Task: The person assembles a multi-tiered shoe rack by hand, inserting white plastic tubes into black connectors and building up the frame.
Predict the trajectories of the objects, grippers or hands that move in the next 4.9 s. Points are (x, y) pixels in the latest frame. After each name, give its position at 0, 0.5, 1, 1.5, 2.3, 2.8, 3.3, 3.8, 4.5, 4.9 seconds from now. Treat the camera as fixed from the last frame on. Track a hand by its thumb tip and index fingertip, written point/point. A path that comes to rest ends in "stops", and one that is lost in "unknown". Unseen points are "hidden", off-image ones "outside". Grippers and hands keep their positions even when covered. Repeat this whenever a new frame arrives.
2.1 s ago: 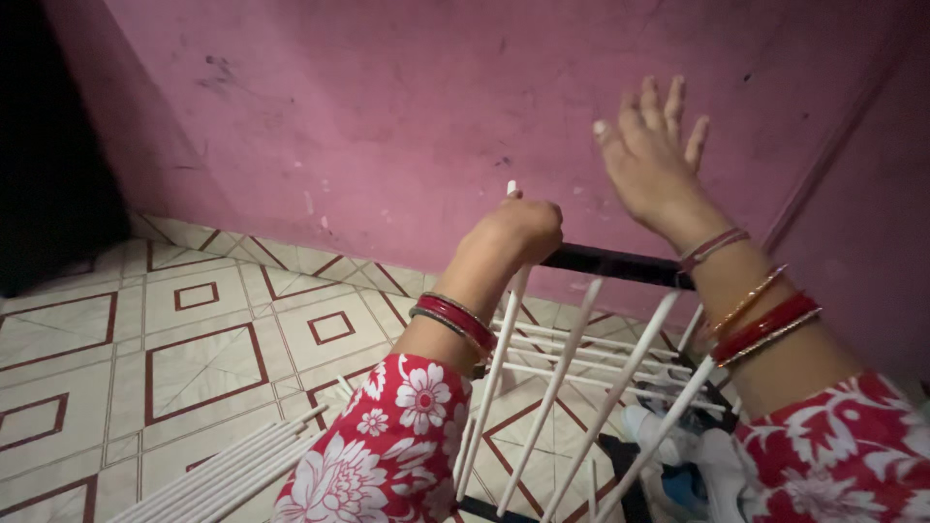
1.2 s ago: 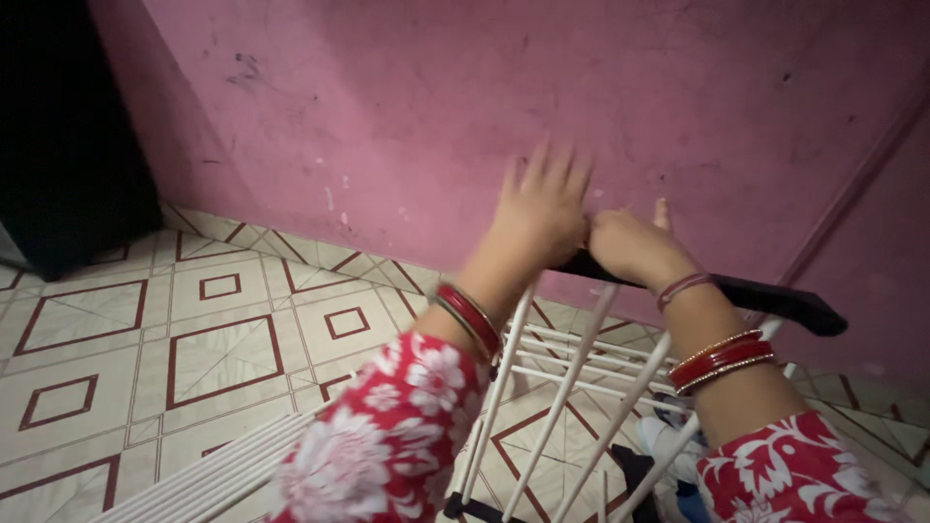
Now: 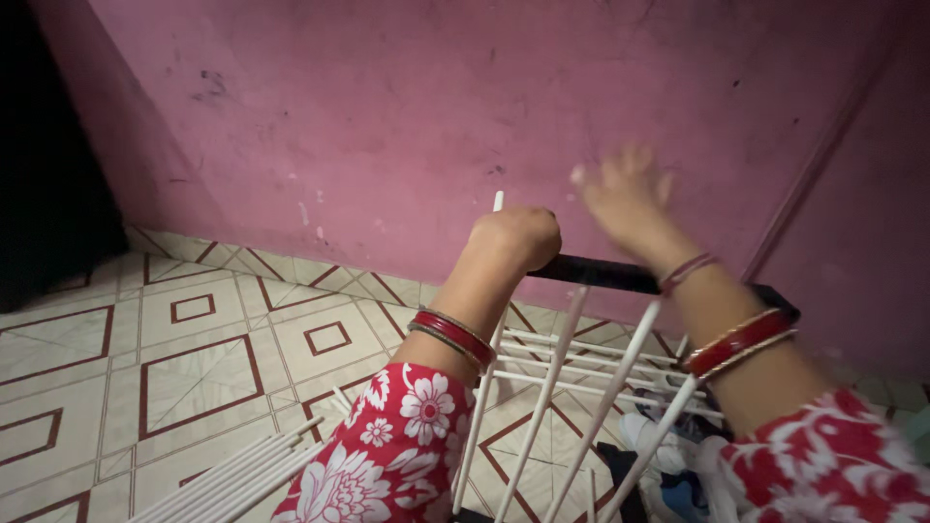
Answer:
left hand: (537, 240)/(540, 243) (537, 241)/(537, 244) (532, 245)/(537, 248) (532, 239)/(533, 245) (537, 245)/(537, 249) (545, 240)/(537, 238) (634, 169)/(621, 116) (630, 261)/(635, 250) (651, 213)/(633, 154) (658, 219)/(655, 159)
right hand: (575, 167)/(605, 149) (557, 217)/(582, 184) (661, 84)/(718, 31) (615, 213)/(637, 173) (666, 235)/(669, 213) (682, 257)/(686, 284) (685, 259)/(704, 318) (674, 262)/(695, 321) (678, 257)/(696, 316) (675, 257)/(688, 312)

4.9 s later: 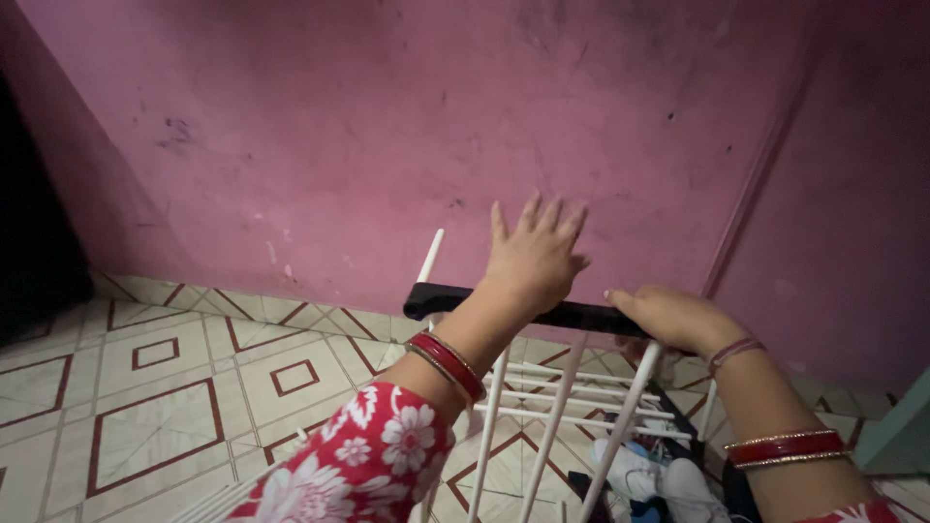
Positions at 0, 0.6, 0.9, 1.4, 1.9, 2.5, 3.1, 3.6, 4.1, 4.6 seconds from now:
rack shelf of white tubes with black end connectors: (520, 433) (524, 434) (521, 438) (525, 435) (529, 439) (521, 438) (521, 428) (524, 436) (545, 457) (552, 472)
left hand: (587, 258)/(583, 200) (625, 303)/(637, 268) (624, 283)/(625, 242) (583, 250)/(574, 222) (600, 203)/(578, 159) (517, 260)/(509, 238) (587, 262)/(569, 235) (512, 366)/(521, 325) (441, 480)/(442, 482) (432, 488)/(428, 487)
right hand: (613, 293)/(630, 346) (617, 312)/(634, 341) (619, 299)/(634, 337) (632, 297)/(640, 338) (636, 294)/(636, 335) (629, 296)/(636, 331) (622, 288)/(633, 326) (626, 289)/(643, 324) (665, 307)/(680, 337) (788, 354)/(753, 385)

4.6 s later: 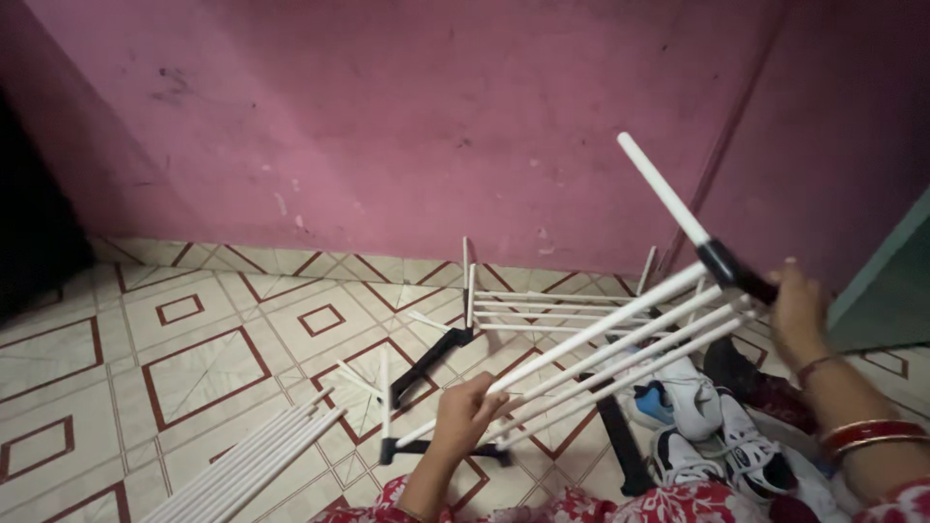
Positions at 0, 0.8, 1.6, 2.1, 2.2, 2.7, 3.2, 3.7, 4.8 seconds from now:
rack shelf of white tubes with black end connectors: (581, 375) (584, 379) (538, 425) (529, 432) (531, 434) (524, 444) stops
short white plastic tube: hidden hidden (564, 291) (564, 291) (564, 291) (564, 291) (564, 291) (560, 292) (557, 262)
left hand: (500, 392)/(495, 392) (550, 440)/(546, 445) (553, 462)/(537, 467) (522, 374)/(522, 378) (515, 358)/(511, 361) (507, 378)/(493, 356) (512, 392)/(494, 360) stops
right hand: (790, 257)/(758, 286) (730, 314)/(676, 307) (666, 442)/(644, 454) (611, 431)/(655, 429) (606, 426)/(646, 420) (580, 398)/(578, 382) (555, 370)/(565, 333) (537, 304)/(549, 294) (549, 267)/(553, 264)

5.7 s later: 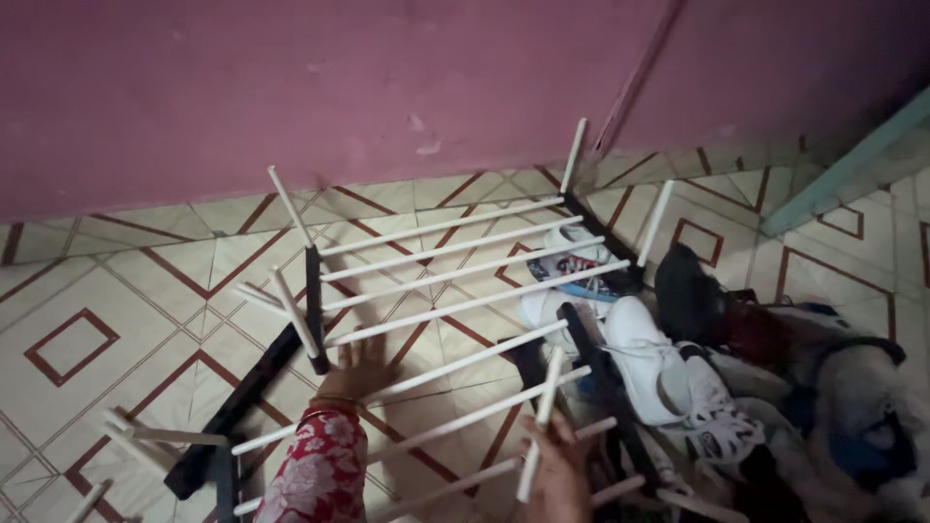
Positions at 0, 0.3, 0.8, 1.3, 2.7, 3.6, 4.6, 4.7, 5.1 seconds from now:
rack shelf of white tubes with black end connectors: (429, 458) (429, 458) (429, 458) (427, 471) (395, 471) outside outside outside outside
short white plastic tube: (541, 423) (526, 429) outside outside outside outside (579, 418) (601, 435) (623, 475)
left hand: (403, 370)/(383, 331) (403, 377)/(389, 344) outside/(383, 493) outside outside outside/(437, 512) (608, 444)/(592, 428) (623, 458)/(609, 444) (631, 471)/(640, 430)
right hand: (538, 426)/(537, 413) (526, 426)/(521, 411) (419, 468)/(403, 463) (648, 467)/(649, 446) outside/(614, 483) (629, 419)/(596, 413) (609, 416)/(584, 416) (614, 418)/(608, 440) (615, 423)/(599, 434)

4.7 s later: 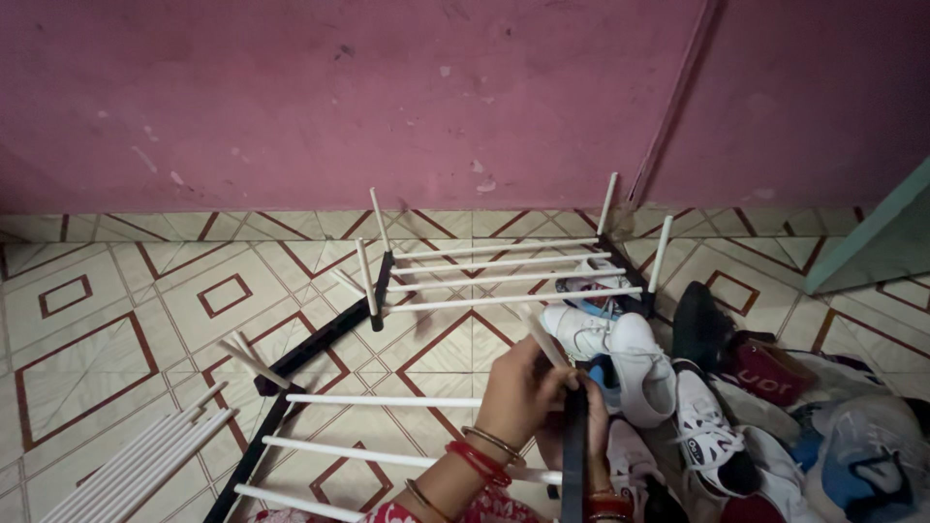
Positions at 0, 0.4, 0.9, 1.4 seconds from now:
short white plastic tube: (548, 344) (550, 357) stops
left hand: (565, 368)/(558, 358) (561, 363)/(569, 336) (559, 374)/(565, 336) (552, 369)/(562, 352)

